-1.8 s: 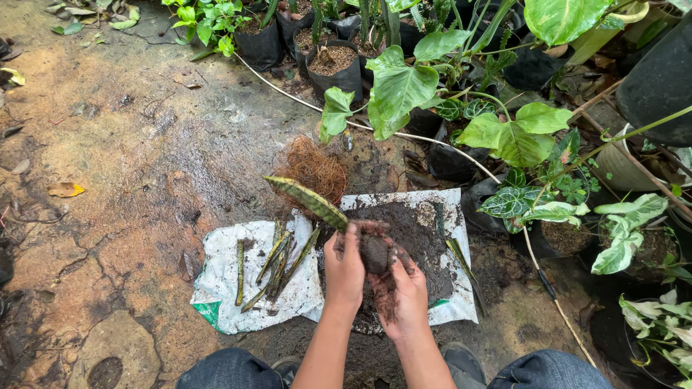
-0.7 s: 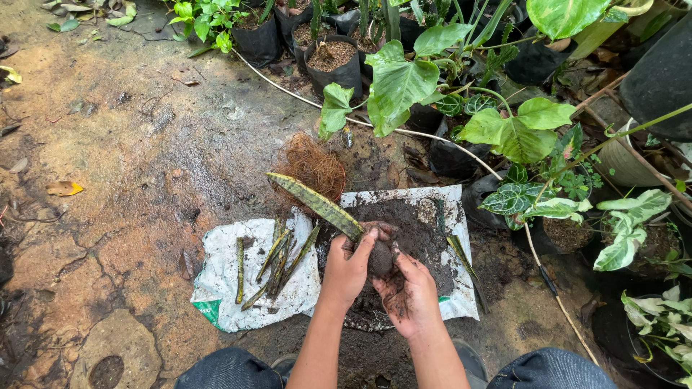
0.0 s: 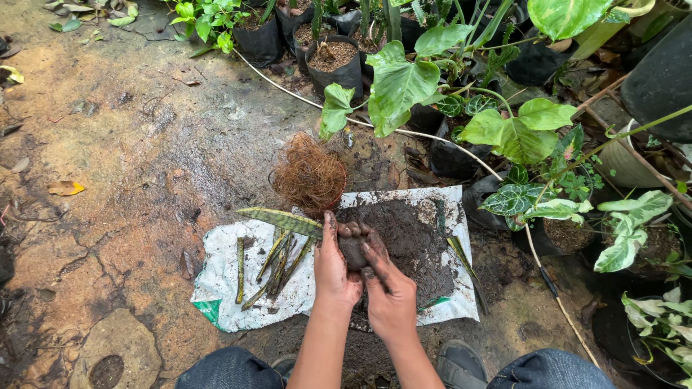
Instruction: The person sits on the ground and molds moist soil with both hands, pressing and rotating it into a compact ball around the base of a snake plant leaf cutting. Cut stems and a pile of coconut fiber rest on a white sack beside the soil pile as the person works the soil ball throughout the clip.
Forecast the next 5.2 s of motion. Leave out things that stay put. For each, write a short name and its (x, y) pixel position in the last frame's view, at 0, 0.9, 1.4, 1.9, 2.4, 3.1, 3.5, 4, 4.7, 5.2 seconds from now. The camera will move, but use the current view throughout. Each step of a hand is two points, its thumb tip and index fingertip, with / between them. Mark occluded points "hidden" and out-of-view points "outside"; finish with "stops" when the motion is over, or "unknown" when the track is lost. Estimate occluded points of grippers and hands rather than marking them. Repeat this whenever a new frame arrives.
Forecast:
snake plant leaf cutting with soil ball: (351, 250) (352, 255) (353, 255) (361, 244) (373, 252) (353, 255) (352, 258) stops
left hand: (326, 216)/(345, 233) (340, 223)/(340, 234) (340, 225)/(344, 238) (334, 222)/(353, 230) (369, 226)/(375, 228) (339, 223)/(349, 242) (336, 228)/(345, 233) (326, 220)/(333, 244) (337, 228)/(344, 241) (336, 227)/(344, 241)
right hand: (367, 271)/(365, 247) (363, 276)/(361, 254) (362, 276)/(362, 254) (379, 261)/(379, 243) (389, 254)/(379, 248) (370, 267)/(369, 248) (364, 272)/(362, 254) (369, 271)/(365, 251) (366, 277)/(364, 255) (367, 277)/(365, 256)

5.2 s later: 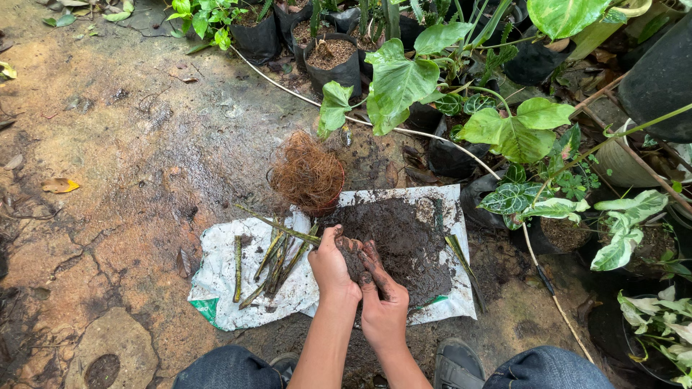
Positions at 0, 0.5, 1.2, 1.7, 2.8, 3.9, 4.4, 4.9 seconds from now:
snake plant leaf cutting with soil ball: (350, 259) (366, 241) (352, 253) (351, 243) (370, 250) (362, 244) (359, 245) (372, 248)
left hand: (335, 225)/(342, 239) (342, 219)/(357, 222) (321, 213)/(336, 234) (322, 214)/(339, 221) (356, 219)/(370, 231) (350, 214)/(356, 216) (330, 215)/(347, 227) (364, 230)/(379, 230)
right hand: (365, 276)/(363, 254) (391, 253)/(385, 234) (376, 268)/(379, 237) (367, 269)/(379, 236) (387, 258)/(378, 247) (377, 259)/(374, 246) (375, 261)/(377, 241) (383, 257)/(379, 242)

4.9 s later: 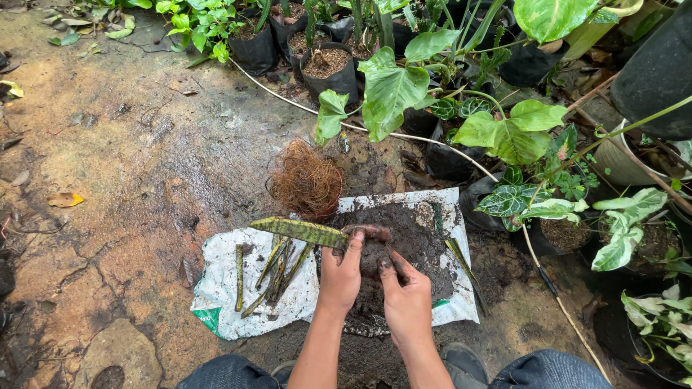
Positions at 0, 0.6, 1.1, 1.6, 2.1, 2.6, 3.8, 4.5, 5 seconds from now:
snake plant leaf cutting with soil ball: (371, 254) (365, 256) (350, 262) (371, 247) (365, 258) (367, 253) (365, 255) (360, 252) (355, 258)
left hand: (362, 236)/(376, 236) (357, 230)/(372, 230) (337, 230)/(342, 237) (351, 224)/(373, 229) (355, 226)/(361, 221) (343, 226)/(360, 227) (333, 223)/(339, 217) (326, 224)/(341, 217) (330, 227)/(340, 229)
right hand: (382, 263)/(378, 248) (379, 265)/(375, 249) (364, 276)/(362, 260) (382, 263)/(392, 245) (382, 265)/(374, 251) (384, 265)/(382, 249) (388, 264)/(389, 243) (374, 269)/(377, 247) (365, 271)/(371, 250)

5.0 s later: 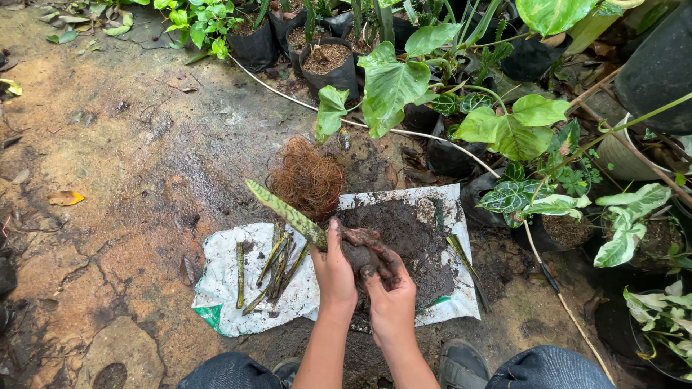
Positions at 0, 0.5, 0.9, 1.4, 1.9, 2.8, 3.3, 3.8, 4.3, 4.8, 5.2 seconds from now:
left hand: (330, 224)/(340, 226) (332, 217)/(363, 222) (337, 222)/(378, 231) (320, 225)/(368, 214) (324, 226)/(364, 217) (317, 223)/(360, 221) (345, 221)/(375, 215) (344, 223)/(379, 221) (329, 224)/(352, 241) (349, 221)/(369, 214) (355, 229)/(362, 204)
right hand: (365, 268)/(372, 247) (364, 270)/(377, 242) (386, 256)/(379, 242) (373, 266)/(376, 241) (373, 267)/(370, 248) (377, 276)/(377, 242) (366, 278)/(374, 246) (369, 270)/(372, 245) (380, 268)/(387, 236) (366, 282)/(370, 244) (374, 271)/(372, 242)

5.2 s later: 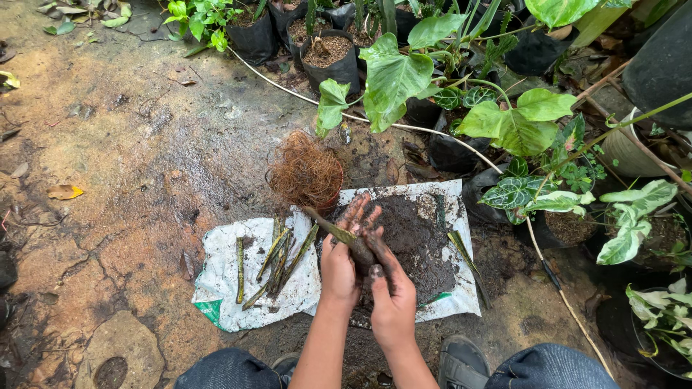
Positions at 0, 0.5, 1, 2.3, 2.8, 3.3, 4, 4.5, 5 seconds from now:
left hand: (355, 225)/(363, 199) (348, 220)/(361, 200) (356, 218)/(367, 221) (348, 222)/(350, 227) (343, 216)/(384, 217) (356, 220)/(377, 219) (344, 217)/(349, 227) (355, 217)/(363, 229) (363, 222)/(365, 229)
right hand: (375, 267)/(372, 238) (365, 274)/(372, 240) (378, 267)/(387, 234) (384, 257)/(390, 233) (394, 254)/(391, 237) (384, 259)/(383, 235) (370, 266)/(370, 240) (369, 265)/(389, 229) (368, 268)/(392, 225)

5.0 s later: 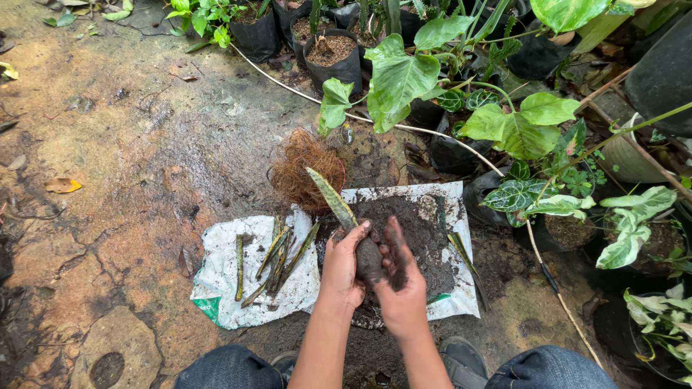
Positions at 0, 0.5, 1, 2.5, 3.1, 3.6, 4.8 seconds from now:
snake plant leaf cutting with soil ball: (368, 256) (369, 252) (371, 247) (374, 250) (371, 253) (376, 258) (381, 246)
left hand: (365, 222)/(367, 229) (368, 225)/(368, 225) (353, 219)/(376, 229) (363, 221)/(371, 229) (358, 219)/(369, 228) (372, 225)/(382, 229) (366, 221)/(379, 224)
right hand: (370, 268)/(393, 225) (383, 258)/(394, 228) (378, 259)/(383, 235) (373, 269)/(396, 229) (394, 257)/(395, 229) (391, 255)/(393, 228) (384, 260)/(395, 237)

